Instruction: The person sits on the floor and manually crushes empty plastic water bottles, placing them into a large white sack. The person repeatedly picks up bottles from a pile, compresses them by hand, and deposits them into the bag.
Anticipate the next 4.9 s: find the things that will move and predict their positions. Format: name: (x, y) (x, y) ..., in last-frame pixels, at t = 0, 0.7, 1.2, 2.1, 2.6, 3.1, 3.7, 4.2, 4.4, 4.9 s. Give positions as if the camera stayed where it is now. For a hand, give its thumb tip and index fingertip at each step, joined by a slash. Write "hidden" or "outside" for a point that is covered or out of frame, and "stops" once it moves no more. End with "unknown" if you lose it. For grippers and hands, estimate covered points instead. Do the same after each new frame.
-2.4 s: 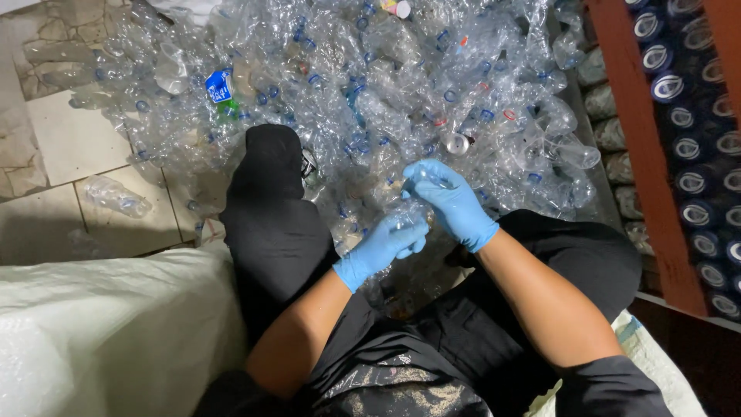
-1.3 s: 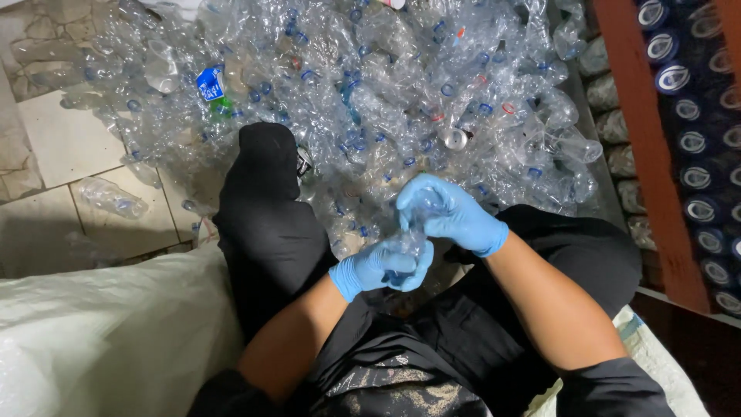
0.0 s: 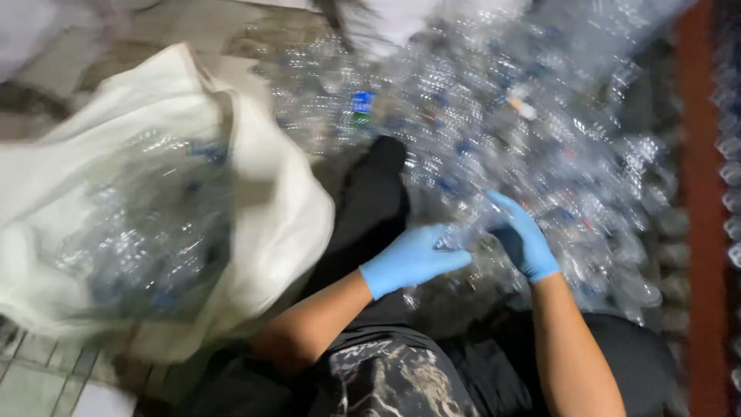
clear bottle with brown-stained base: hidden hidden hidden hidden (484, 254) (475, 268) (465, 266) (464, 293) (464, 282) (463, 261)
left hand: (468, 265)/(454, 254) (251, 239)/(184, 190) (414, 317)/(424, 281) (472, 275)/(479, 231) (477, 291)/(485, 279) (472, 289)/(473, 293) (468, 266)/(460, 281) (457, 283)/(477, 311) (467, 276)/(469, 296) (467, 288)/(474, 269)
right hand: (501, 220)/(485, 198) (448, 287)/(450, 268) (455, 288)/(453, 280) (472, 241)/(482, 221) (507, 264)/(505, 230) (489, 256)/(489, 242) (485, 251)/(486, 225) (505, 280)/(483, 274) (494, 241)/(480, 247) (484, 243)/(474, 250)

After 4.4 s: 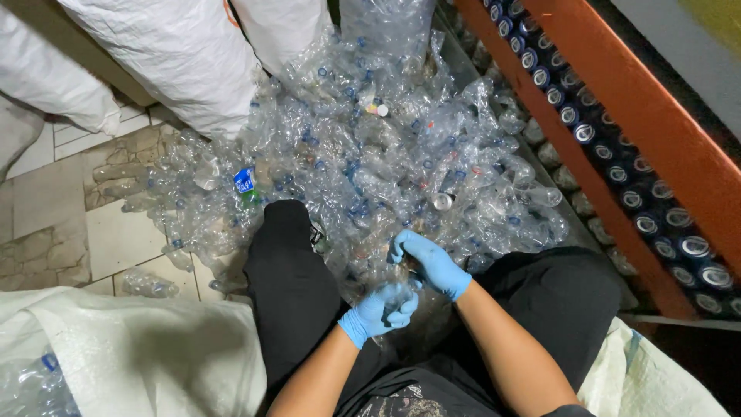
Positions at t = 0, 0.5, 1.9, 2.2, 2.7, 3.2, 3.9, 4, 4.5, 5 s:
clear bottle with brown-stained base: (402, 284) (395, 265) (399, 280) (406, 273) (389, 258) (383, 282) (42, 374) (42, 374) hidden hidden
left hand: (398, 279)/(411, 292) (410, 285)/(408, 265) (382, 294)/(411, 301) (410, 295)/(414, 290) (421, 286)/(416, 274) (377, 321)/(355, 282) (166, 406)/(61, 410) (250, 374)/(184, 358) (377, 213)/(371, 199) (378, 205)/(368, 197)
right hand: (400, 237)/(393, 248) (396, 242)/(394, 252) (415, 263)/(394, 260) (399, 259)/(400, 248) (380, 250)/(389, 247) (421, 219)/(413, 227) (403, 304)/(404, 297) (401, 299)/(401, 286) (424, 297)/(416, 275) (430, 300)/(432, 283)

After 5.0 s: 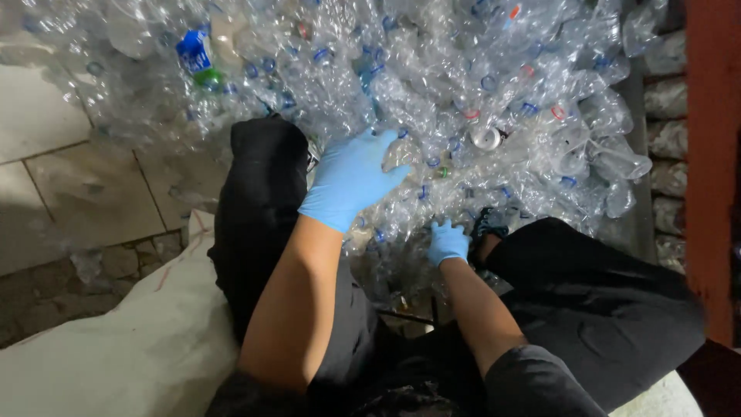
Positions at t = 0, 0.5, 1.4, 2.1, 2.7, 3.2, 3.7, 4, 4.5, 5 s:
clear plastic bottle: hidden hidden hidden (470, 208) (518, 292) (477, 212) (491, 243) (491, 307) (488, 276) (482, 203)
left hand: (403, 166)/(392, 140) (415, 178)/(397, 165) (409, 208)/(400, 188) (460, 249)/(460, 188) (494, 310)/(492, 308) (447, 273)/(457, 231) (454, 264)/(463, 253) (478, 354)/(483, 330) (476, 333)/(487, 291) (477, 208)/(473, 158)
right hand: (429, 250)/(438, 229) (438, 248)/(440, 245) (451, 222)/(452, 220) (503, 181)/(499, 171) (583, 366)/(537, 284) (503, 236)/(538, 133) (509, 235)/(485, 205) (506, 329)/(488, 309) (489, 273)/(479, 254) (490, 188)/(496, 158)

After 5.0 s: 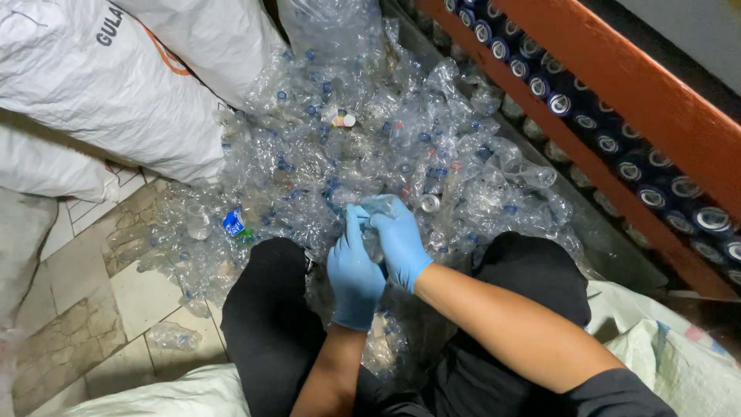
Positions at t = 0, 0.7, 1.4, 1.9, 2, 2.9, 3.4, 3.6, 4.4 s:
clear plastic bottle: (373, 229) (358, 257) (350, 249) (365, 232) (365, 233) (383, 280) (369, 256) (329, 272) outside
left hand: (372, 234)/(347, 207) (378, 276)/(376, 281) (353, 265)/(343, 262) (386, 268)/(375, 248) (389, 267)/(377, 246) (401, 300)/(399, 280) (383, 284)/(374, 271) (334, 316)/(314, 292) outside
right hand: (371, 219)/(365, 202) (335, 257)/(333, 246) (343, 241)/(348, 204) (363, 202)/(374, 215) (365, 198)/(372, 214) (351, 233)/(373, 251) (369, 205)/(371, 215) (368, 198)/(340, 200) (412, 258)/(414, 246)

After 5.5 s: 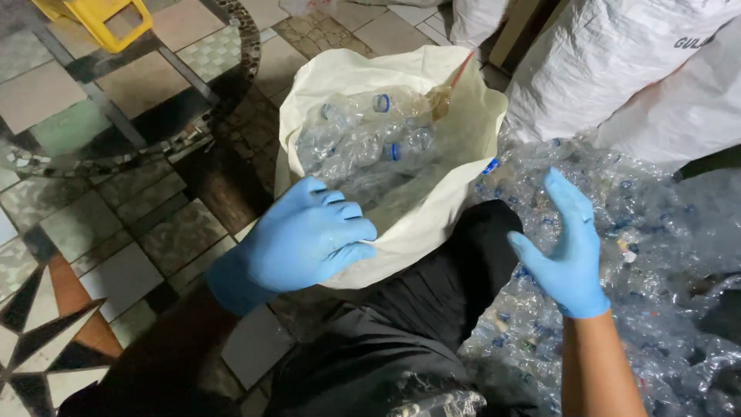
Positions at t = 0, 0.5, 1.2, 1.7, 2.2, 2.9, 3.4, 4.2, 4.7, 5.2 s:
large white woven sack with red stripe: (388, 162) (370, 155) (357, 133) (369, 152) (378, 176) (378, 159) (373, 153) (358, 101) (341, 113) (327, 118)
left hand: (363, 245)/(364, 226) (241, 97)/(247, 73) (211, 81)/(206, 77) (238, 124)/(237, 114) (279, 95)/(256, 96) (261, 112)/(245, 103) (315, 174)/(310, 167) (384, 195)/(378, 113) (345, 137)/(328, 127) (328, 195)/(349, 180)
right hand: (513, 235)/(544, 184) (489, 151)/(481, 143) (504, 129)/(493, 116) (519, 175)/(500, 148) (495, 132)/(502, 129) (525, 125)/(523, 122) (534, 130)/(521, 116) (569, 235)/(570, 231) (497, 328)/(529, 314) (494, 306)/(501, 319)

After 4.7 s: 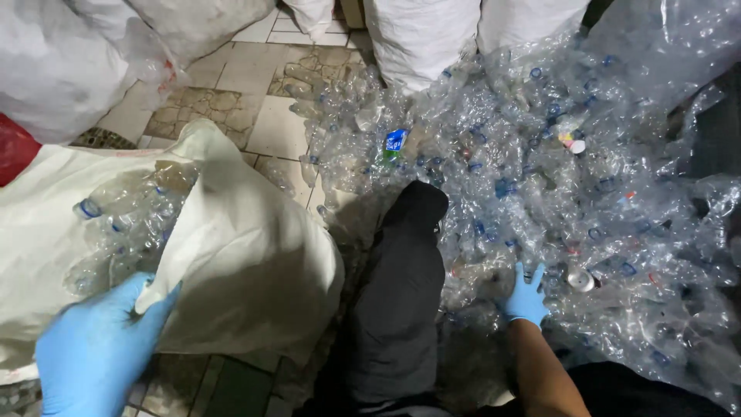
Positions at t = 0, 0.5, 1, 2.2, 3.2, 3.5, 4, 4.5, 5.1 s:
large white woven sack with red stripe: (174, 249) (181, 246) (212, 243) stops
clear plastic bottle with blue neck ring: hidden hidden hidden hidden (523, 358) (513, 365) (521, 331) outside (512, 332)
left hand: (166, 296)/(150, 291) (191, 354)/(208, 321) (181, 348)/(199, 278) (182, 299)/(70, 252) (503, 351)/(531, 357) (495, 367)/(531, 369) (525, 338)/(517, 332) (496, 391)/outside (502, 372)/(506, 347)
right hand: (495, 299)/(518, 268) (484, 275)/(500, 280) (499, 281)/(500, 285) (593, 276)/(588, 278) (572, 357)/(554, 276) (543, 354)/(535, 332) (528, 314)/(538, 312) outside/(505, 396) (551, 289)/(522, 309)

